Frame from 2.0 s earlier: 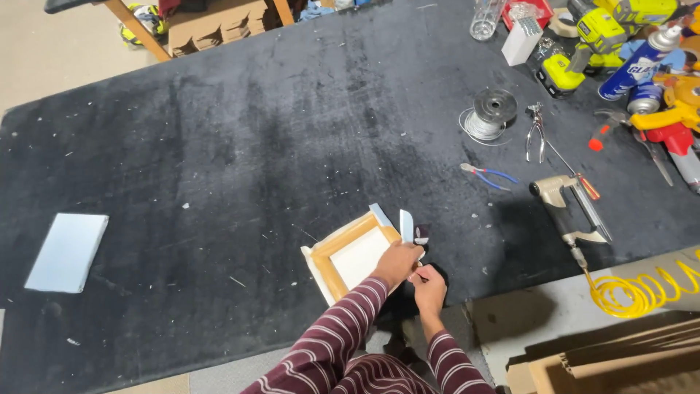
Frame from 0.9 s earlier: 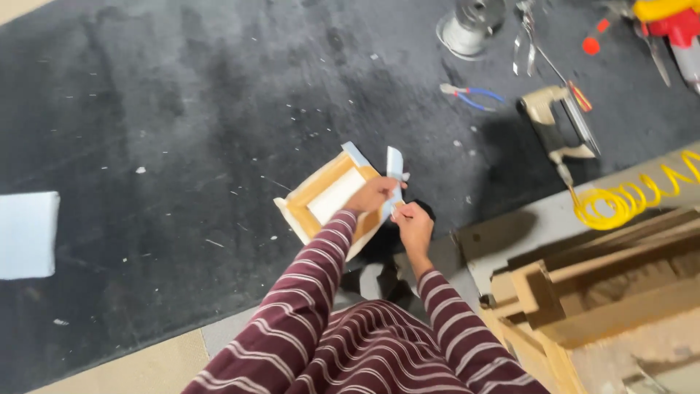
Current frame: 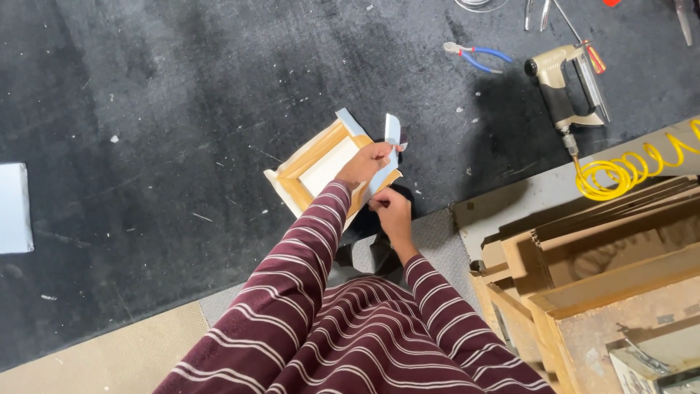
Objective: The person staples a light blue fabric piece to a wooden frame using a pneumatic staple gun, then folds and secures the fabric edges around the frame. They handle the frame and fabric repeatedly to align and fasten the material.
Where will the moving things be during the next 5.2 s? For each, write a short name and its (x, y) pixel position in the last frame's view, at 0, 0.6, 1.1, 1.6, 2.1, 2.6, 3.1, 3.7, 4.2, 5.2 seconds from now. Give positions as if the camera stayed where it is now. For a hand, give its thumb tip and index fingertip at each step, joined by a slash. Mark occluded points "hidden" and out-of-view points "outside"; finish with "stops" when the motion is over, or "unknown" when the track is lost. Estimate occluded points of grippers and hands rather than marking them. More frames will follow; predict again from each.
small wooden frame covered with light blue fabric: (330, 172) (332, 170) (332, 169) (332, 167) (330, 164) (332, 169) (358, 165) (366, 163) (366, 165) (363, 160)
long strip of light blue fabric: (393, 148) (391, 155) (392, 156) (391, 155) (390, 151) (393, 164) (431, 149) (436, 138) (431, 139) (421, 133)
left hand: (392, 158)/(392, 163) (391, 155)/(391, 160) (394, 156)/(393, 160) (392, 155)/(393, 158) (389, 153)/(391, 156) (356, 195)/(347, 189) (391, 190)/(389, 189) (401, 184)/(394, 186) (400, 182)/(394, 185) (398, 171)/(400, 171)
right hand: (370, 203)/(370, 201) (359, 214)/(359, 211) (354, 217)/(354, 214) (349, 220)/(349, 224) (350, 219)/(347, 225) (338, 224)/(340, 222) (385, 214)/(389, 210) (390, 216)/(388, 210) (389, 223)/(388, 217) (381, 229)/(384, 226)

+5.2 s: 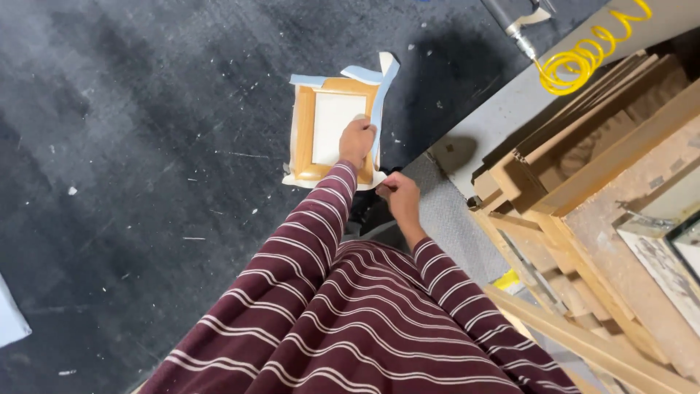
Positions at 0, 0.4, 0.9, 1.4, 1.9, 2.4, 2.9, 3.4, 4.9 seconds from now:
small wooden frame covered with light blue fabric: (337, 130) (336, 132) (335, 130) (309, 174) (316, 176) (315, 175) (318, 175) (320, 175) (321, 170)
long strip of light blue fabric: (388, 70) (367, 71) (324, 90) (324, 90) (372, 110) (373, 112) (373, 112) (376, 116) (371, 113)
left hand: (374, 129)/(376, 129) (369, 129)/(370, 128) (326, 180)/(326, 166) (375, 180)/(358, 173) (384, 158)/(379, 162) (382, 159)/(372, 162) (384, 156)/(374, 160) (385, 152)/(373, 158) (375, 137)/(368, 146)
right hand: (377, 192)/(379, 187) (372, 189)/(374, 188) (372, 191)/(375, 187) (380, 172)/(380, 165) (381, 173)/(381, 170) (370, 192)/(368, 188) (347, 228)/(348, 225) (347, 228)/(350, 226) (346, 228)/(347, 232)

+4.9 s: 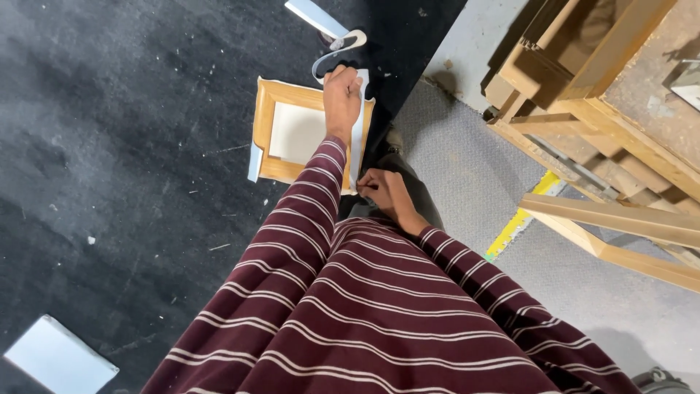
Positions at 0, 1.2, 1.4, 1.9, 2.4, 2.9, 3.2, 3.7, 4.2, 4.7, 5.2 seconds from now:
small wooden frame covered with light blue fabric: (310, 136) (314, 158) (322, 157) (323, 150) (320, 148) (317, 150) (326, 152) stops
long strip of light blue fabric: (337, 50) (351, 46) (351, 46) (352, 37) (352, 36) (348, 37) (353, 37) stops
small razor blade: hidden (380, 145) (384, 127) (382, 117) (380, 106) (387, 114) (391, 118) (398, 126) (394, 128) (393, 133) (387, 154)
left hand: (354, 78)/(350, 91) (308, 124)/(286, 120) (308, 122)/(288, 124) (396, 119)/(377, 105) (372, 95)/(363, 102) (376, 107)/(366, 111) (392, 120)/(385, 121) (394, 113)/(389, 113) (395, 112)/(391, 111) stops
right hand: (357, 188)/(360, 191) (386, 147)/(384, 143) (390, 127)/(389, 121) (389, 112)/(389, 108) (385, 109)/(386, 105) (382, 113)/(381, 107) (394, 128)/(393, 124) (396, 124)/(395, 122) (393, 128)/(394, 125) (391, 133)/(393, 131) (377, 160)/(378, 156)

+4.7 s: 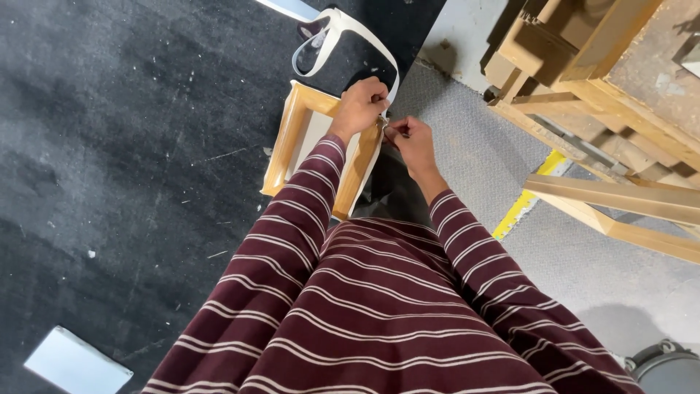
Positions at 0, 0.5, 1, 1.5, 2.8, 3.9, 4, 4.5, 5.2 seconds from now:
small wooden frame covered with light blue fabric: (323, 150) (322, 149) (323, 134) (323, 131) (321, 128) (325, 128) (325, 127) (321, 129) (303, 144)
long strip of light blue fabric: (338, 23) (337, 21) (338, 27) (366, 40) (351, 90) (351, 85) (351, 83) (335, 78) (274, 41)
small razor blade: (386, 127) (381, 150) (376, 172) (371, 196) (362, 194) hidden hidden hidden (366, 167)
left hand: (389, 103)/(385, 102) (386, 99)/(383, 100) (367, 62)/(353, 71) (360, 55)/(351, 65) (347, 45)/(340, 63) (347, 39)/(347, 54) (346, 37)/(346, 52) (325, 41)/(328, 53) (268, 74)/(271, 65)
right hand: (384, 128)/(386, 125) (371, 156)/(372, 151) (371, 146)/(374, 147) (365, 183)/(366, 187) (358, 189)/(363, 191) (364, 192)/(368, 195) (364, 191)/(367, 194) (365, 191)/(366, 194) (371, 170)/(372, 173)

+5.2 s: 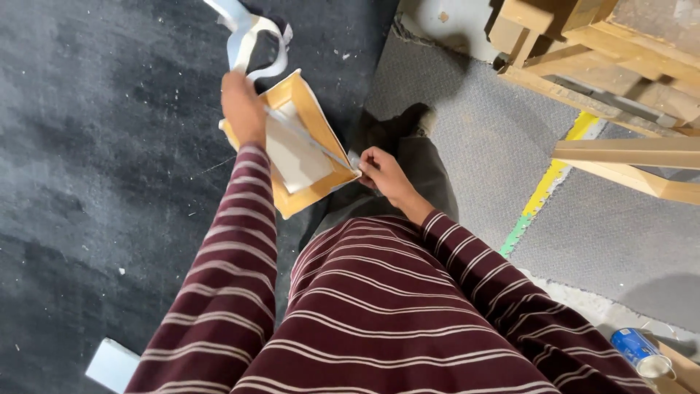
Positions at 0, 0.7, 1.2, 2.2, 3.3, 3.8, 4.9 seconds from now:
small wooden frame covered with light blue fabric: (291, 146) (309, 146) (309, 144) (310, 146) (310, 147) (308, 145) (305, 144)
long strip of light blue fabric: (247, 49) (253, 62) (256, 65) (260, 55) stops
small razor blade: (354, 160) (384, 96) (382, 112) (380, 114) (379, 113) (377, 113) hidden
left hand: (245, 82)/(247, 73) (365, 115)/(368, 108) (377, 107)/(374, 110) (378, 104)/(376, 102) (378, 104)/(378, 102) (375, 106)/(376, 102) (367, 105)/(371, 107)
right hand: (360, 162)/(362, 165) (386, 99)/(384, 101) (379, 108)/(378, 106) (380, 116)/(378, 110) (381, 119)/(379, 114) (382, 122)/(378, 113) (373, 137)/(376, 141)

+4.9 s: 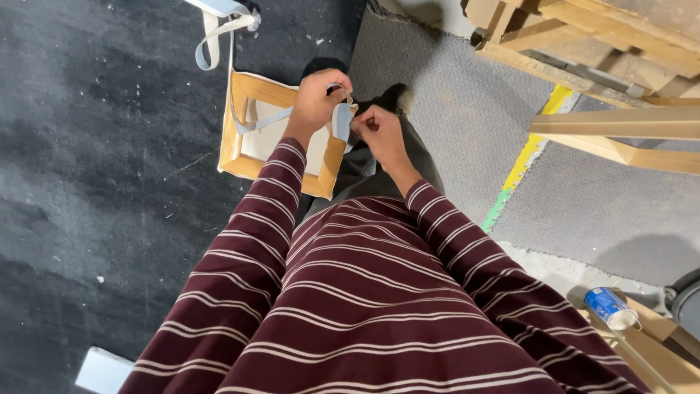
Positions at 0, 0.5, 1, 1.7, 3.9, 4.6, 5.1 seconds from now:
small wooden frame covered with light blue fabric: (282, 136) (286, 135) (285, 136) (267, 120) hidden (284, 144) (279, 96)
long strip of light blue fabric: (227, 44) (225, 43) (208, 73) (162, 123) hidden hidden hidden
small razor blade: hidden (351, 147) (379, 34) outside hidden outside outside
left hand: (344, 92)/(349, 94) (289, 69)/(298, 68) (231, 174)/(188, 176) (177, 199)/(172, 215) outside (352, 87)/(321, 91) (335, 142)/(295, 127)
right hand: (353, 126)/(356, 130) (359, 146)/(358, 142) (380, 39)/(368, 33) outside unknown

